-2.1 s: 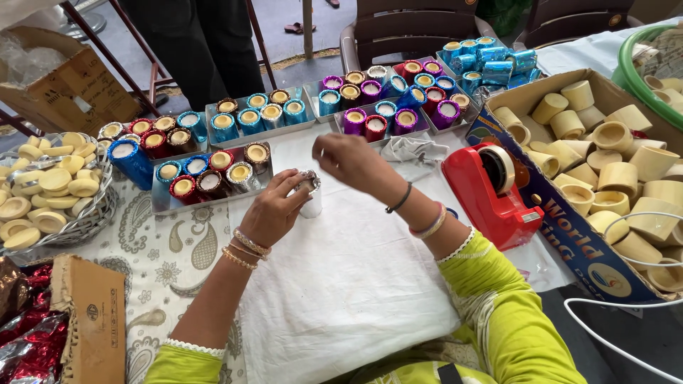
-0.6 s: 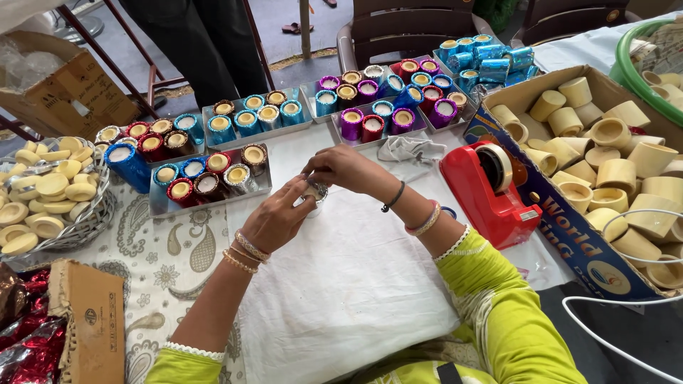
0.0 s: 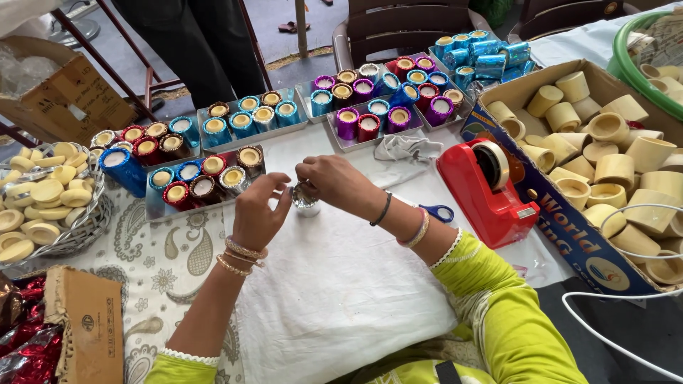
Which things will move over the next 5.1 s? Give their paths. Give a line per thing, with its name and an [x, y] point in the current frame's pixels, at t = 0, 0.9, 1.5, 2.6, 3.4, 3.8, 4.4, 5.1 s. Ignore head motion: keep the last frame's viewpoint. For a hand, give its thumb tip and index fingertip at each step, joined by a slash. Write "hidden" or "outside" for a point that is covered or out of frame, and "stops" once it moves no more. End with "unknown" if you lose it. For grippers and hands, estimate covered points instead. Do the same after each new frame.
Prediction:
left hand: [289, 190]/[287, 178] [285, 198]/[280, 193] [287, 199]/[283, 196] [295, 202]/[300, 191] [302, 196]/[297, 189] [287, 185]/[284, 176] [288, 196]/[290, 183] [287, 195]/[294, 182]
right hand: [304, 185]/[309, 180] [307, 215]/[293, 203] [313, 209]/[309, 200] [310, 203]/[306, 194] [305, 194]/[306, 185] [308, 198]/[304, 191] [307, 189]/[299, 177] [300, 180]/[298, 172]

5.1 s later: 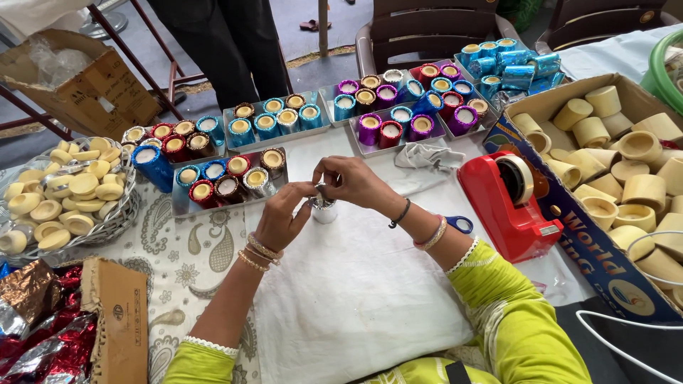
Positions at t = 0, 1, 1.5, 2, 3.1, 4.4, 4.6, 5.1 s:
left hand: [307, 203]/[314, 191] [322, 209]/[320, 200] [326, 213]/[325, 203] [327, 213]/[324, 202] [324, 210]/[320, 201] [327, 208]/[322, 200] [323, 214]/[317, 192] [324, 209]/[320, 200]
right hand: [320, 189]/[319, 180] [323, 189]/[325, 178] [323, 190]/[319, 186] [326, 192]/[325, 188] [334, 203]/[338, 194] [330, 207]/[334, 200] stops

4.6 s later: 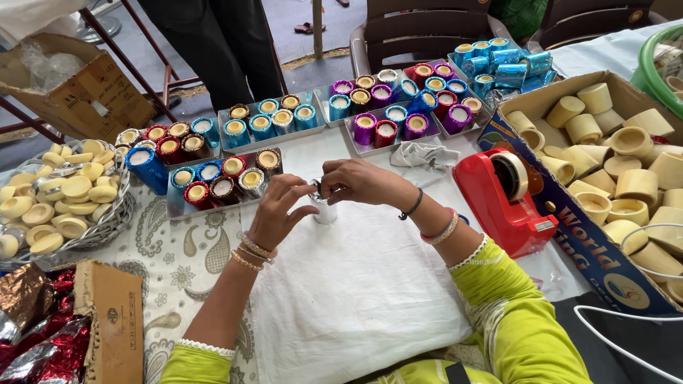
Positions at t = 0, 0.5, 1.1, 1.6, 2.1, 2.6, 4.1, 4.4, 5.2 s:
left hand: [319, 212]/[313, 190] [320, 206]/[316, 198] [329, 206]/[327, 201] [324, 198]/[322, 193] [325, 198]/[322, 194] [323, 203]/[319, 198] stops
right hand: [327, 203]/[330, 197] [327, 206]/[328, 197] [411, 172]/[410, 167] [543, 197]/[548, 197] [538, 211]/[538, 204] [546, 216]/[561, 202] [334, 188]/[329, 185] [326, 185]/[322, 183] [320, 195]/[322, 181]

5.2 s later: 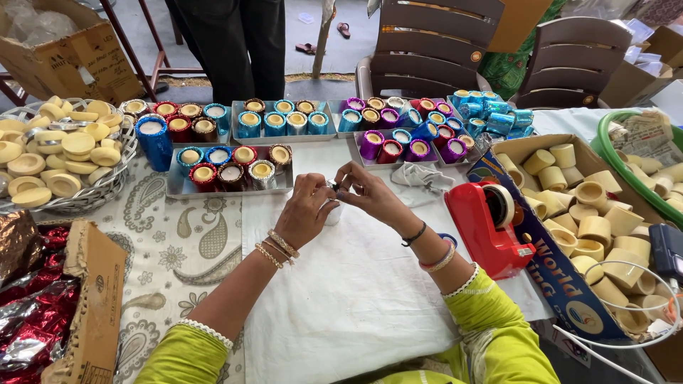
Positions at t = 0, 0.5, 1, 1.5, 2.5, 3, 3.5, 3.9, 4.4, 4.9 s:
right hand: [335, 196]/[338, 183] [337, 198]/[343, 192] [340, 205]/[343, 199] [343, 209]/[338, 201] [340, 197]/[341, 196] [333, 208]/[339, 192] [341, 191]/[344, 187] [340, 195]/[343, 187] [341, 197]/[341, 192] [341, 197]/[340, 193]

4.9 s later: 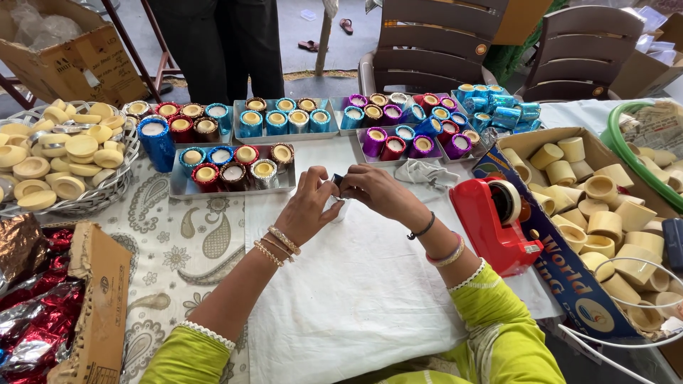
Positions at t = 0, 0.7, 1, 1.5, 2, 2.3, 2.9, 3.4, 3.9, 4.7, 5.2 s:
left hand: [341, 205]/[332, 194] [339, 202]/[329, 187] [341, 201]/[330, 187] [341, 201]/[331, 187] [330, 192]/[323, 170] [326, 192]/[326, 174] [335, 182]/[333, 177] [336, 188]/[330, 179] [340, 190]/[335, 180] [335, 188]/[330, 184] [333, 187]/[328, 183]
right hand: [344, 195]/[343, 190] [342, 204]/[339, 195] [344, 201]/[340, 192] [342, 198]/[344, 193] [354, 177]/[345, 172] [349, 174]/[340, 170] [347, 182]/[348, 173] [345, 176]/[341, 176] [350, 184]/[349, 175] [356, 179]/[355, 175] [355, 201]/[346, 192]

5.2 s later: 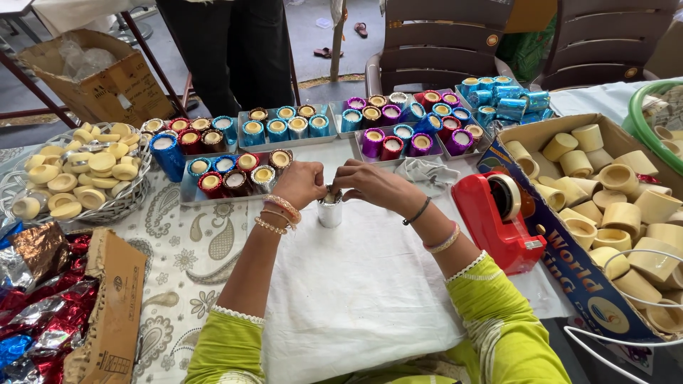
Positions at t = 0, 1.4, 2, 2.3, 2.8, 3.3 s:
silver foil-wrapped cylinder: [330, 208] [336, 207] [337, 207] [336, 207] [337, 204] [340, 197]
left hand: [323, 190]/[318, 186] [335, 186]/[332, 179] [335, 183]/[333, 183] [335, 185]/[334, 177] [336, 182]/[330, 180] [335, 176]/[330, 174]
right hand: [340, 203]/[331, 194] [339, 185]/[343, 180] [341, 179]/[343, 181] [337, 190]/[342, 183] [358, 164]/[365, 158] [541, 210]/[544, 207]

